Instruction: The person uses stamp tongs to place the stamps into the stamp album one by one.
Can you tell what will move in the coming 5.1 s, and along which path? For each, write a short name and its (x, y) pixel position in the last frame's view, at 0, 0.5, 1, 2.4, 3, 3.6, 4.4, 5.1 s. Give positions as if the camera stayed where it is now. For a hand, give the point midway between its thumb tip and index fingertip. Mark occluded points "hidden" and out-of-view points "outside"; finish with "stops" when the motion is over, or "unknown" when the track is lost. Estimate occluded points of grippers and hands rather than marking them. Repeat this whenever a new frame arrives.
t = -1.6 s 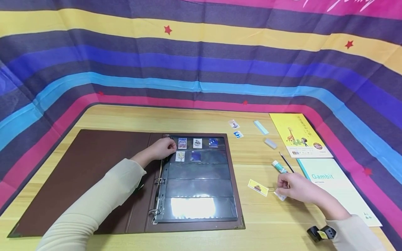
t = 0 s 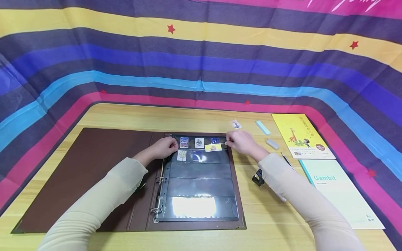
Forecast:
metal stamp tongs: (225, 143) (226, 149) (224, 147) (249, 151) (283, 183) (270, 177) (273, 177) (268, 172)
pale white stamp: (283, 195) (283, 195) (283, 195) (283, 195) (283, 195) (265, 182) (258, 176) (256, 177)
left hand: (175, 150) (175, 150) (175, 149) (175, 162) stops
right hand: (227, 144) (228, 149) (225, 148) (250, 153) (288, 187) (272, 183) (277, 180) (272, 175)

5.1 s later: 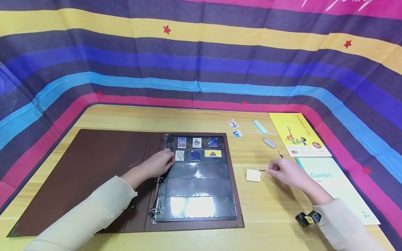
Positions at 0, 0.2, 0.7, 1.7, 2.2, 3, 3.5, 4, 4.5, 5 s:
metal stamp tongs: (265, 171) (253, 161) (204, 151) (191, 160) (190, 160) (246, 132) (244, 136) (240, 133) (243, 134) (220, 140)
pale white stamp: (253, 176) (241, 166) (193, 157) (181, 168) stops
blue and white stamp: (237, 134) (237, 134) (237, 134) (237, 134) (237, 134) (237, 134) (236, 138) (236, 139) (237, 140) (211, 145)
right hand: (269, 173) (257, 163) (206, 152) (192, 162) (192, 160) (249, 134) (247, 138) (242, 134) (244, 135) (223, 142)

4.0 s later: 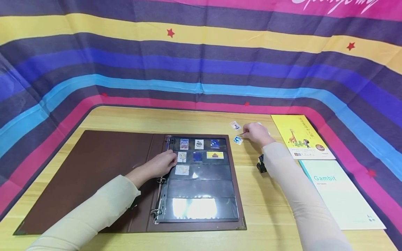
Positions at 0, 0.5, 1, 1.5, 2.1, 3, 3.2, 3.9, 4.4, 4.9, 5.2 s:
metal stamp tongs: (242, 135) (245, 135) (222, 141) (206, 159) (206, 162) (210, 164) (210, 164) (240, 127) (243, 137) (244, 133) (243, 133)
blue and white stamp: (238, 140) (239, 142) (214, 147) (197, 164) (198, 169) (201, 170) stops
cream stamp with purple figure: (236, 125) (236, 125) (236, 125) (236, 125) (236, 125) (236, 125) (236, 125) (236, 125) (238, 133) (238, 139) (238, 139)
right hand: (244, 135) (247, 136) (225, 143) (208, 161) (207, 161) (212, 164) (213, 164) (243, 130) (245, 139) (248, 136) (247, 134)

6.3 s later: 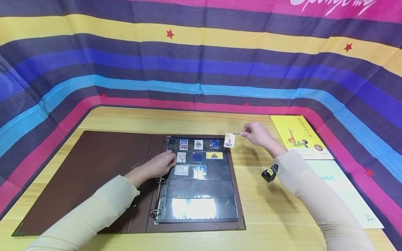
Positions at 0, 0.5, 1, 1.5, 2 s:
metal stamp tongs: (239, 135) (223, 151) (225, 163) (225, 163) (233, 152)
cream stamp with purple figure: (229, 140) (215, 159) (217, 170) stops
right hand: (242, 135) (226, 152) (227, 164) (228, 165) (236, 155)

